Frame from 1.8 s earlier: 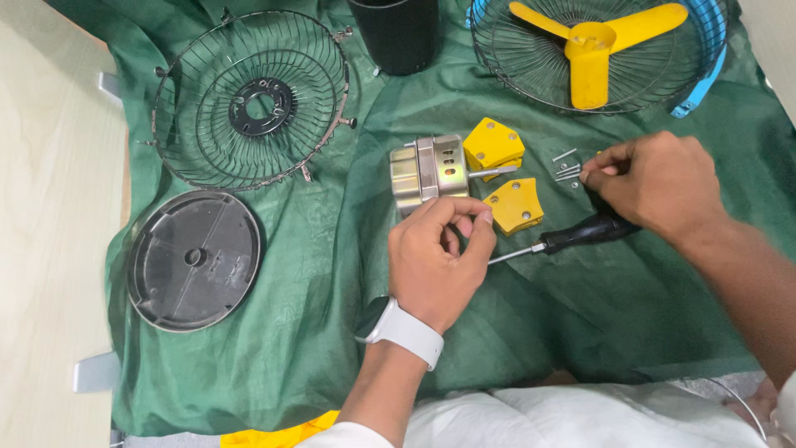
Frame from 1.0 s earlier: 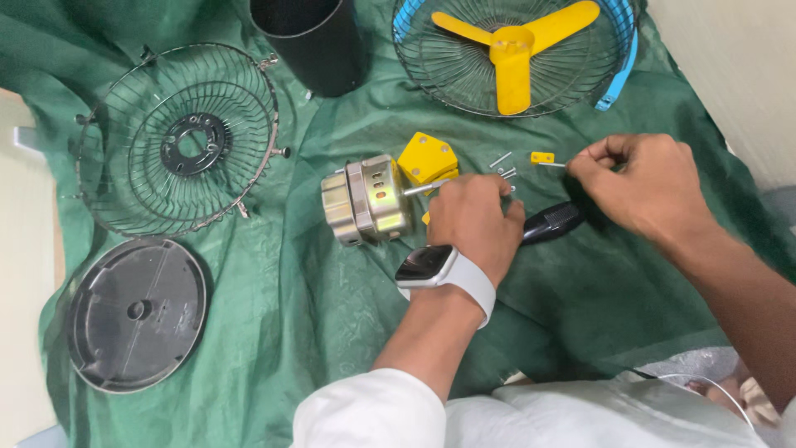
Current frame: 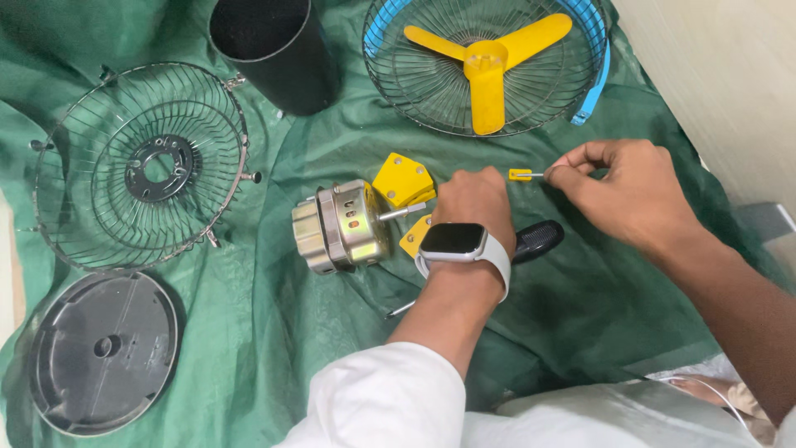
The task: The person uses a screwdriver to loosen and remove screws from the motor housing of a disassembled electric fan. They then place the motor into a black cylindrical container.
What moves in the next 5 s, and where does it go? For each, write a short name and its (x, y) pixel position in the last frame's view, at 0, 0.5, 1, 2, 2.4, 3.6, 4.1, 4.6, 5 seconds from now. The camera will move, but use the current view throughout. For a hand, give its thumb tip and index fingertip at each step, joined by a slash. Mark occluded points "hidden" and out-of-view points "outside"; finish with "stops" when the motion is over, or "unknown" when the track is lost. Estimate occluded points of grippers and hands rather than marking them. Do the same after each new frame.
long silver screw: (535, 175) (537, 169) (511, 172) (384, 254) (366, 263) (363, 264) (361, 267) (354, 266) (354, 267)
left hand: (489, 215)/(487, 194) (509, 198)/(501, 193) (495, 204)/(491, 191) (294, 275)/(291, 262) (303, 282)/(299, 267) (323, 293)/(315, 279) stops
right hand: (556, 175)/(562, 174) (566, 170)/(571, 168) (541, 172)/(545, 173) (408, 250)/(414, 243) (397, 264)/(397, 258) (380, 260)/(390, 249) (371, 261)/(385, 251) (369, 269)/(371, 259) (369, 268)/(371, 258)

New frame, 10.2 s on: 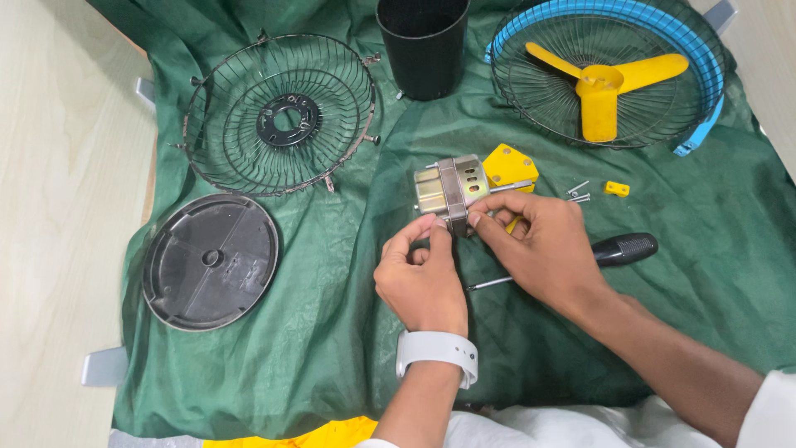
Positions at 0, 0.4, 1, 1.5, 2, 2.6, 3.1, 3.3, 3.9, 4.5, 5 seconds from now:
left hand: (439, 226)/(431, 218) (441, 223)/(433, 218) (437, 226)/(434, 220) (439, 225)/(435, 220) (437, 227)/(429, 221) (435, 217)/(430, 226) (438, 218)/(431, 223) (444, 229)/(435, 224) (443, 226)/(435, 221) (433, 221)/(426, 223) (408, 251)/(405, 252)

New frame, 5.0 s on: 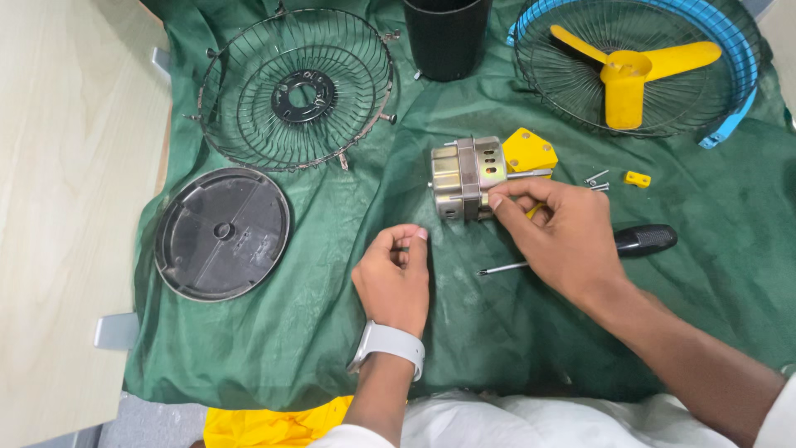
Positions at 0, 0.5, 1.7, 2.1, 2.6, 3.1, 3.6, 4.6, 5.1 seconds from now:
small metal nut: hidden hidden (401, 292) (396, 290) (396, 273) (431, 200) (452, 201) (453, 200) (458, 203)
left hand: (419, 234)/(416, 234) (426, 260)/(425, 246) (404, 296)/(401, 264) (399, 289)/(391, 281) (405, 274)/(400, 260) (429, 210)/(425, 202) (446, 208)/(444, 196) (453, 208)/(446, 196) (453, 205)/(448, 202)
right hand: (500, 202)/(499, 193) (497, 223)/(498, 214) (472, 283)/(462, 268) (470, 278)/(463, 264) (477, 260)/(470, 249) (511, 216)/(508, 204) (496, 209)/(502, 199) (487, 207)/(494, 200) (490, 208)/(495, 199)

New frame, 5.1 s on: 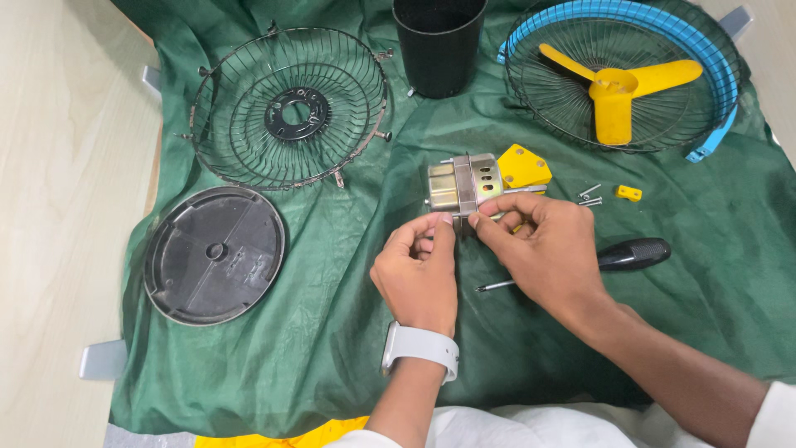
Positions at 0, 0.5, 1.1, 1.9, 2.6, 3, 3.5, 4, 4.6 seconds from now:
left hand: (446, 220)/(440, 217) (446, 220)/(440, 215) (445, 219)/(442, 220) (448, 223)/(442, 218) (446, 222)/(441, 216) (447, 223)/(440, 214) (450, 225)/(434, 213) (451, 225)/(429, 213) (448, 219)/(426, 209)
right hand: (482, 223)/(487, 214) (480, 223)/(486, 214) (481, 223)/(486, 212) (482, 222)/(485, 213) (480, 222)/(483, 212) (479, 224)/(482, 208) (600, 197)/(621, 187) (640, 229)/(702, 194) (635, 224)/(659, 209)

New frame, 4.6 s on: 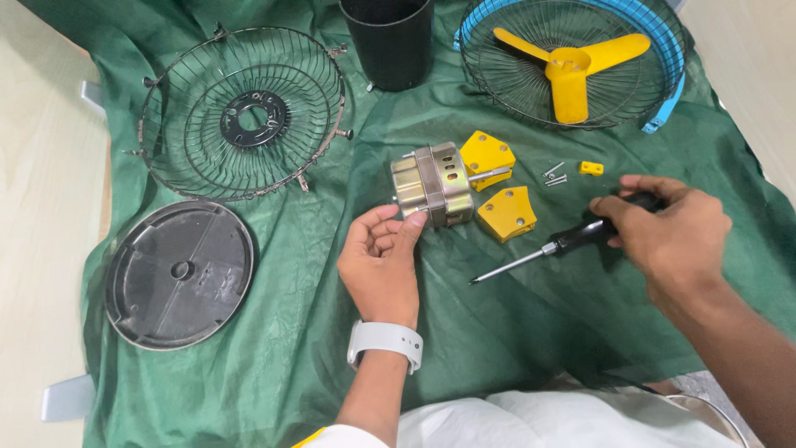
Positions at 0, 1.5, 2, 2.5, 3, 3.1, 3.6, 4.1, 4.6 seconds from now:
black-handled screwdriver: (570, 240) (564, 171) (562, 177) (559, 176) (561, 173) (562, 175) (563, 186) (568, 185) (569, 191)
left hand: (420, 217)/(397, 209) (422, 219)/(393, 188) (423, 219)/(394, 189) (424, 218)/(396, 190) (422, 218)/(398, 191) (422, 218)/(398, 190) (422, 220)/(400, 192) (420, 217)/(399, 189) (418, 213)/(397, 184)
right hand: (599, 204)/(619, 187) (617, 138)/(630, 107) (616, 145)/(631, 117) (639, 152)/(657, 112) (655, 139)/(640, 109) (656, 138)/(646, 116) (641, 136)/(623, 132) (641, 139)/(634, 127) (633, 139)/(626, 131)

